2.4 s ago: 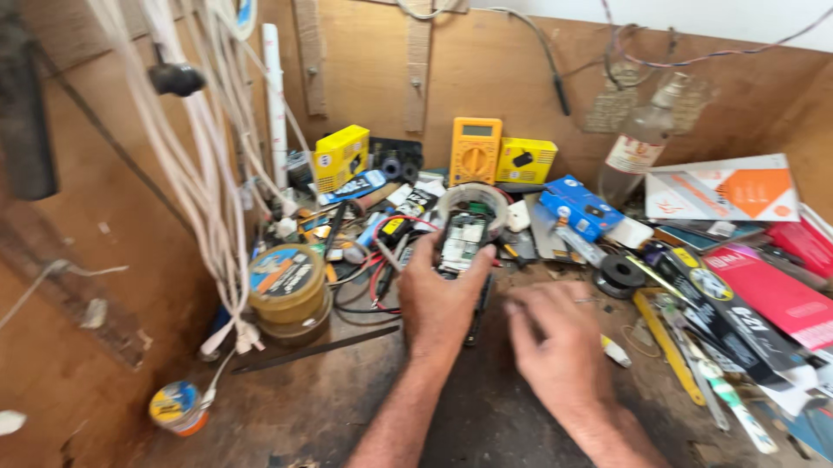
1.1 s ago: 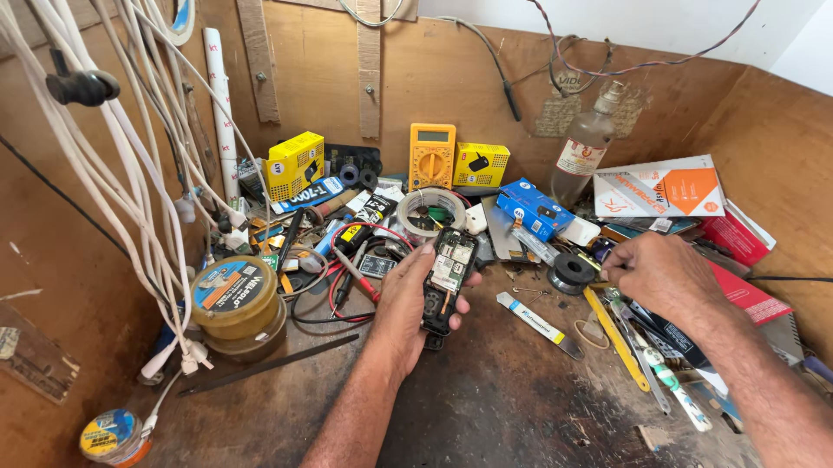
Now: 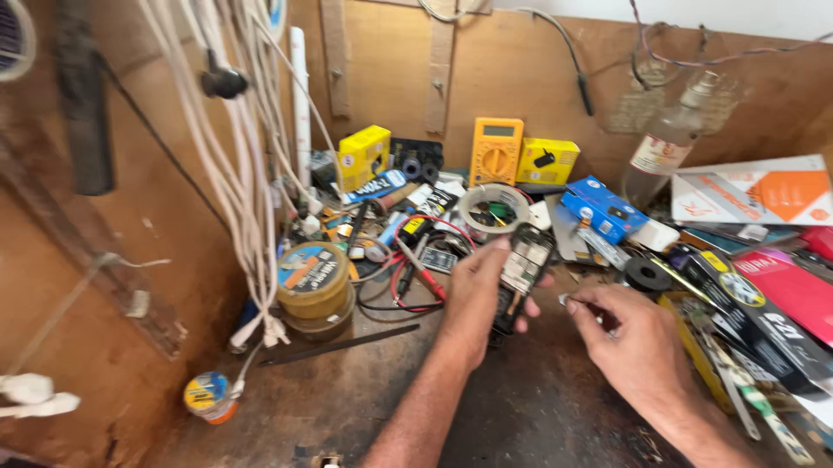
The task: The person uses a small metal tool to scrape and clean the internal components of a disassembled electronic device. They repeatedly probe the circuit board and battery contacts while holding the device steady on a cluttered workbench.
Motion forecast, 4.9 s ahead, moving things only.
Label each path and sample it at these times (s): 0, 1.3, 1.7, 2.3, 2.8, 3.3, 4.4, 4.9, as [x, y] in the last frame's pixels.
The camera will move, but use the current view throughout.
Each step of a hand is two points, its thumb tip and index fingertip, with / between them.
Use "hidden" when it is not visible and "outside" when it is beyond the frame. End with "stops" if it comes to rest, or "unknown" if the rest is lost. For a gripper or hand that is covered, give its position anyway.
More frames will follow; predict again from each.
opened black mobile phone with exposed circuit board: [521, 273] [510, 276] [513, 275] [517, 283] [513, 286] [523, 297] [529, 300] [533, 307]
metal tweezers: [735, 400] [735, 400] [741, 398] [756, 386] [637, 314] [598, 287] [603, 281] [607, 294]
left hand: [503, 242]/[534, 251] [493, 245]/[523, 252] [495, 246]/[526, 254] [501, 250]/[530, 258] [500, 251]/[531, 259] [515, 262]/[538, 256] [520, 263]/[545, 277] [528, 268]/[555, 283]
right hand: [572, 307]/[574, 295] [693, 346]/[708, 341] [700, 359]/[713, 351] [704, 342]/[707, 336] [621, 284]/[602, 280] [586, 284]/[592, 280] [583, 279]/[583, 285] [599, 287]/[596, 299]

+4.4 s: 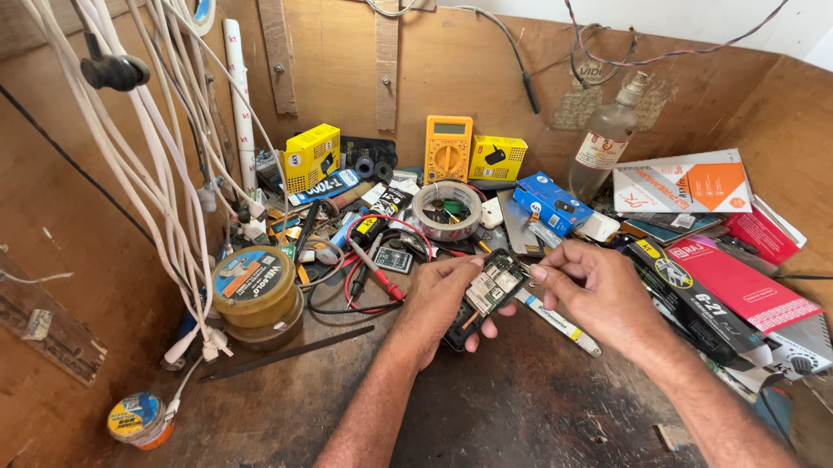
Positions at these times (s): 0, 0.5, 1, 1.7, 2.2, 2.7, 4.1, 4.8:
opened black mobile phone with exposed circuit board: [485, 295] [490, 302] [494, 302] [496, 301] [496, 304] [500, 308] [504, 302] [501, 276]
metal tweezers: [552, 273] [555, 285] [558, 285] [558, 268] [550, 266] [549, 268] [555, 272] [573, 275]
left hand: [476, 260]/[501, 272] [483, 264]/[510, 277] [490, 266]/[515, 277] [490, 267]/[514, 272] [492, 271]/[519, 273] [499, 275]/[516, 296] [497, 270]/[511, 287] [458, 233]/[480, 256]
right hand: [536, 272]/[537, 278] [551, 279]/[550, 290] [551, 283]/[553, 295] [544, 270]/[559, 268] [542, 266]/[547, 262] [536, 265]/[541, 273] [549, 283]/[550, 301] [542, 271]/[549, 290]

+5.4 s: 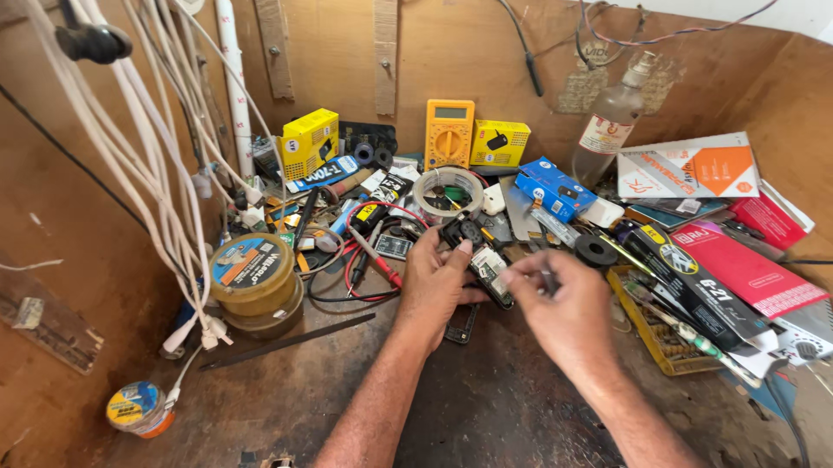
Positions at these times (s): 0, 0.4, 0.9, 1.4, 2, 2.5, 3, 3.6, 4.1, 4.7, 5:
opened black mobile phone with exposed circuit board: [482, 260] [482, 251] [486, 261] [478, 260] [481, 263] [478, 270] [468, 275] stops
metal tweezers: [545, 270] [518, 258] [569, 261] [550, 264] [526, 267] [521, 276] [511, 280] [509, 280] [507, 282] [509, 270] [508, 270]
left hand: [469, 242]/[471, 232] [474, 245]/[473, 228] [469, 242]/[471, 229] [472, 264]/[457, 230] [473, 266]/[442, 210] [471, 264]/[454, 216] [423, 234]/[449, 221] [421, 233]/[450, 219] [427, 231]/[452, 216] [432, 228]/[456, 211] [432, 229]/[457, 211]
right hand: [508, 278]/[518, 277] [483, 275]/[497, 278] [524, 276]/[527, 280] [551, 268]/[542, 274] [525, 272]/[524, 259] [522, 277]/[520, 272] [512, 283]/[512, 275] [510, 281]/[510, 272] [522, 289]/[518, 277] [508, 269]/[509, 263] [505, 269]/[507, 260]

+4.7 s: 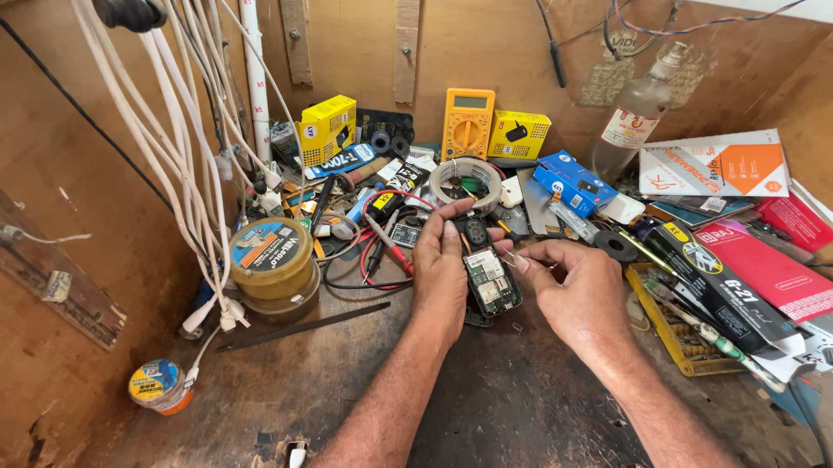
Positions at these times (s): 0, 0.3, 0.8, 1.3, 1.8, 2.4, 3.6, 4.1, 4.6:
metal tweezers: [523, 264] [522, 264] [519, 262] [530, 272] [523, 262] [542, 250] hidden hidden hidden
left hand: [446, 219]/[472, 202] [447, 220]/[472, 203] [445, 221]/[472, 204] [442, 222]/[468, 206] [451, 221]/[475, 208] [471, 226]/[476, 210] [481, 221]/[473, 205] [472, 225]/[471, 213] [485, 233]/[484, 217]
right hand: [522, 263]/[524, 257] [519, 263]/[522, 254] [517, 263]/[519, 258] [524, 263]/[517, 264] [518, 264]/[511, 258] [545, 256]/[542, 252] [519, 286]/[516, 262] [519, 285]/[514, 276] [520, 285]/[516, 281]

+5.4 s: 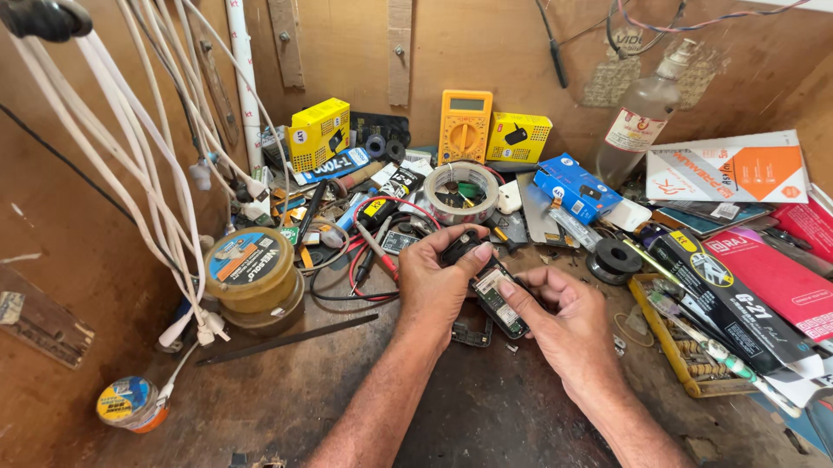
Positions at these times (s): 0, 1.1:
opened black mobile phone with exposed circuit board: [492, 286] [515, 275]
left hand: [489, 248]/[486, 231] [511, 268]/[510, 264]
right hand: [508, 289]/[509, 291] [529, 277]/[523, 277]

